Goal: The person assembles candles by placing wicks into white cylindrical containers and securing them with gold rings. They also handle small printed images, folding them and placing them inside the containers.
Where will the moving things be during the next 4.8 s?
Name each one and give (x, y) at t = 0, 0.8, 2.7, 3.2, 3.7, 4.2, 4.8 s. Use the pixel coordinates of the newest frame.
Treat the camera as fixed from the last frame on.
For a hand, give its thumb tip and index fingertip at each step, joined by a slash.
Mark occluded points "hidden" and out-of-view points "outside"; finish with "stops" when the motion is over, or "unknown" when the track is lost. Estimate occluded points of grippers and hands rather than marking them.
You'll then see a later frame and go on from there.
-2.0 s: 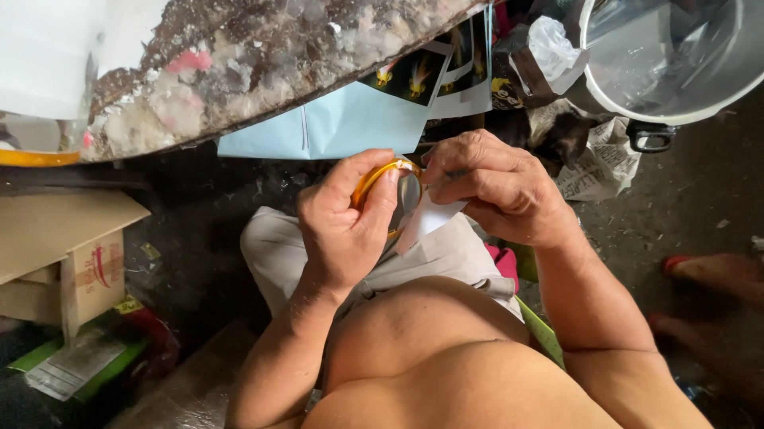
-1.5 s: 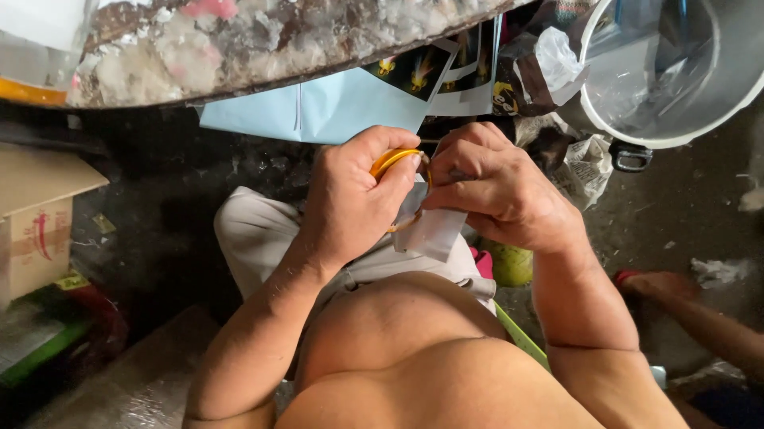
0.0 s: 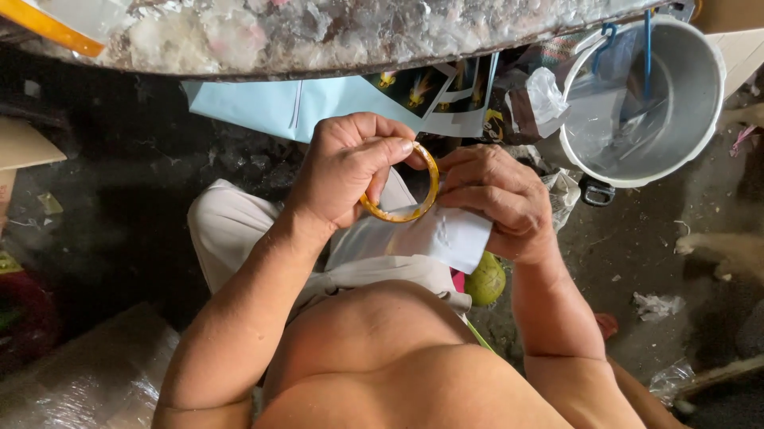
gold ring: (400, 181) (407, 185) hidden outside stops
sheet of printed religious images: (427, 236) (428, 243) (678, 233) (659, 186) (461, 118) (468, 191) (470, 200)
left hand: (409, 147)/(414, 136) (417, 153)/(422, 146) outside (563, 175)/(590, 106) (403, 87)/(412, 101) (409, 119)/(378, 52) (412, 134)/(395, 78)
right hand: (440, 213)/(437, 202) (434, 215)/(430, 218) (654, 202)/(654, 181) (591, 151)/(625, 101) (472, 148)/(488, 108) (474, 165)/(486, 117) (478, 165)/(479, 125)

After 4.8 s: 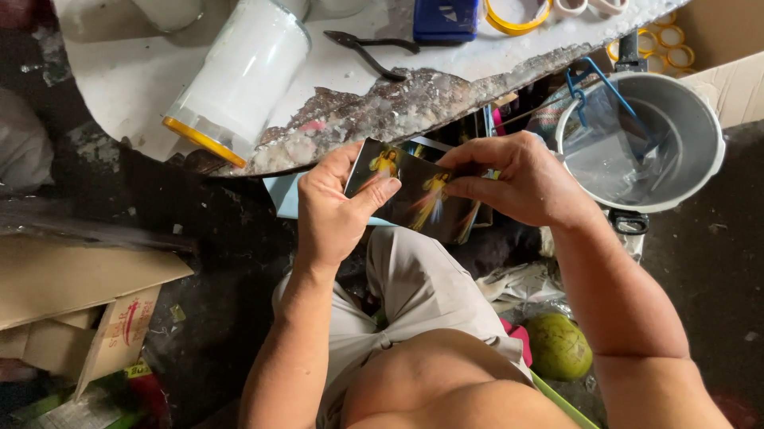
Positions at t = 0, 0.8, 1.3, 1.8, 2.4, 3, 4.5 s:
sheet of printed religious images: (415, 191) (404, 196) (610, 43) outside outside stops
white glass candle with gold rim: (239, 79) (239, 79) (239, 79) (246, 83) (240, 118) (255, 130) (245, 134)
left hand: (398, 177)/(383, 150) (316, 176)/(286, 159) (228, 142)/(149, 114) (256, 141)/(157, 93) (246, 180)/(133, 127) (268, 193)/(155, 153) (266, 192)/(163, 156)
right hand: (448, 190)/(442, 166) (444, 192)/(441, 168) (648, 2)/outside unknown

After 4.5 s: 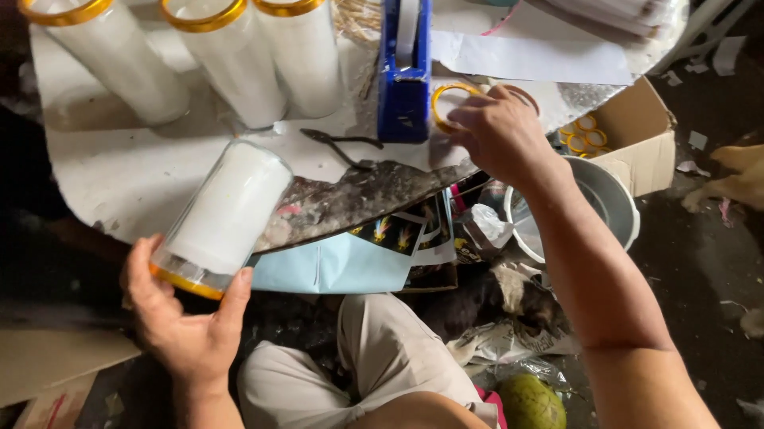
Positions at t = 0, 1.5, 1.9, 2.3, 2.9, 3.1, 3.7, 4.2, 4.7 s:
gold ring: (457, 107) (228, 215) (252, 145) (298, 91) (271, 144) (236, 184) (262, 150) (297, 107) (237, 211)
white glass candle with gold rim: (223, 217) (223, 213) (231, 215) (233, 213) (231, 219) (233, 207) (239, 218) (243, 209) (231, 210)
left hand: (242, 272)/(144, 244) (246, 267)/(141, 244) (244, 270)/(144, 245) (243, 269)/(144, 245) (243, 272)/(136, 245) (240, 270)/(137, 243) (247, 265)/(144, 240) (262, 267)/(149, 241) (256, 268)/(155, 245)
right hand: (450, 135)/(447, 121) (266, 214)/(248, 223) (281, 184)/(251, 192) (294, 138)/(273, 136) (283, 194)/(285, 205) (269, 211)/(263, 221) (277, 177)/(254, 184) (317, 150)/(299, 146) (281, 212)/(272, 217)

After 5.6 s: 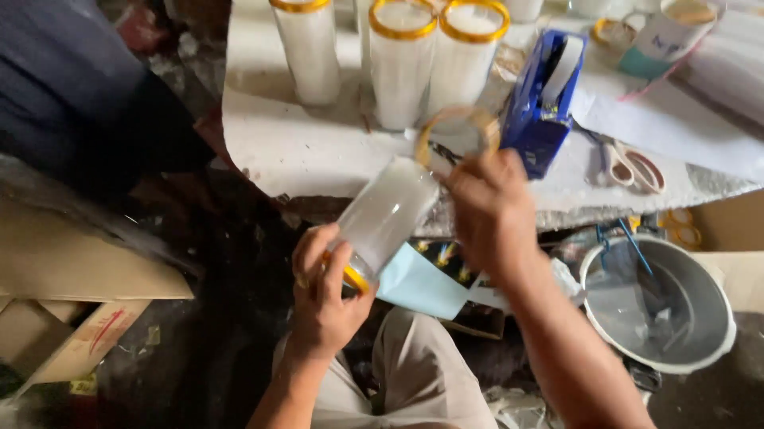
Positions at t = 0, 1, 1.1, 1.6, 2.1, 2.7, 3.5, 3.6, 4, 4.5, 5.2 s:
white glass candle with gold rim: (384, 218) (406, 142) (407, 143) (412, 139) (399, 133) (336, 78) (320, 47) (317, 46) (318, 47) (319, 42) (322, 39)
left hand: (368, 255)/(350, 239) (428, 158)/(379, 69) (429, 160)/(379, 71) (433, 163)/(368, 67) (418, 185)/(358, 103) (371, 126)/(310, 77) (343, 92)/(282, 46) (343, 96)/(281, 46) (343, 94)/(282, 48) (341, 96)/(283, 54) (338, 94)/(283, 57)
right hand: (452, 176)/(425, 177) (473, 110)/(455, 93) (456, 97)/(440, 70) (466, 118)/(459, 91) (432, 147)/(427, 127) (431, 162)/(426, 139) (439, 20)/outside outside outside outside outside

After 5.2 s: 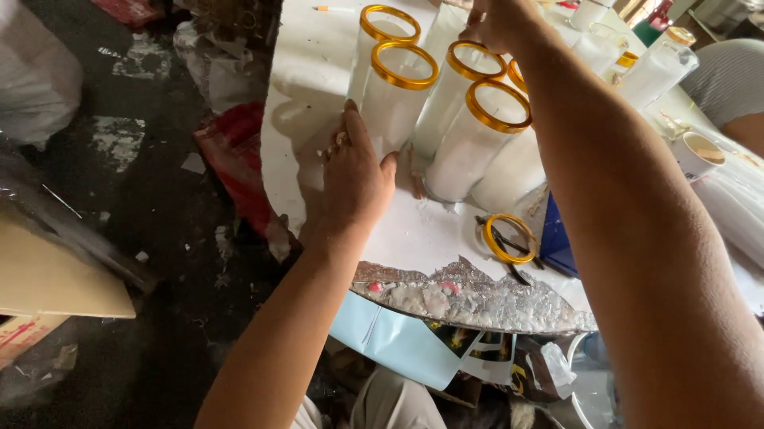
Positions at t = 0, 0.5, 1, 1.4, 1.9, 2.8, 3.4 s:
rimless white glass candle with wick holder: (445, 33) (469, 86) (516, 190) (481, 219) (461, 209) (465, 215) (464, 230)
scissors with white handles: (686, 286) (686, 286) (686, 286) (686, 286) (641, 266) (690, 286) (615, 261)
left hand: (391, 152)/(346, 105) (394, 156)/(344, 107) (424, 202)/(382, 145) (475, 263)/(448, 184) (469, 259)/(438, 185) (468, 273)/(420, 182) (465, 286)/(434, 204)

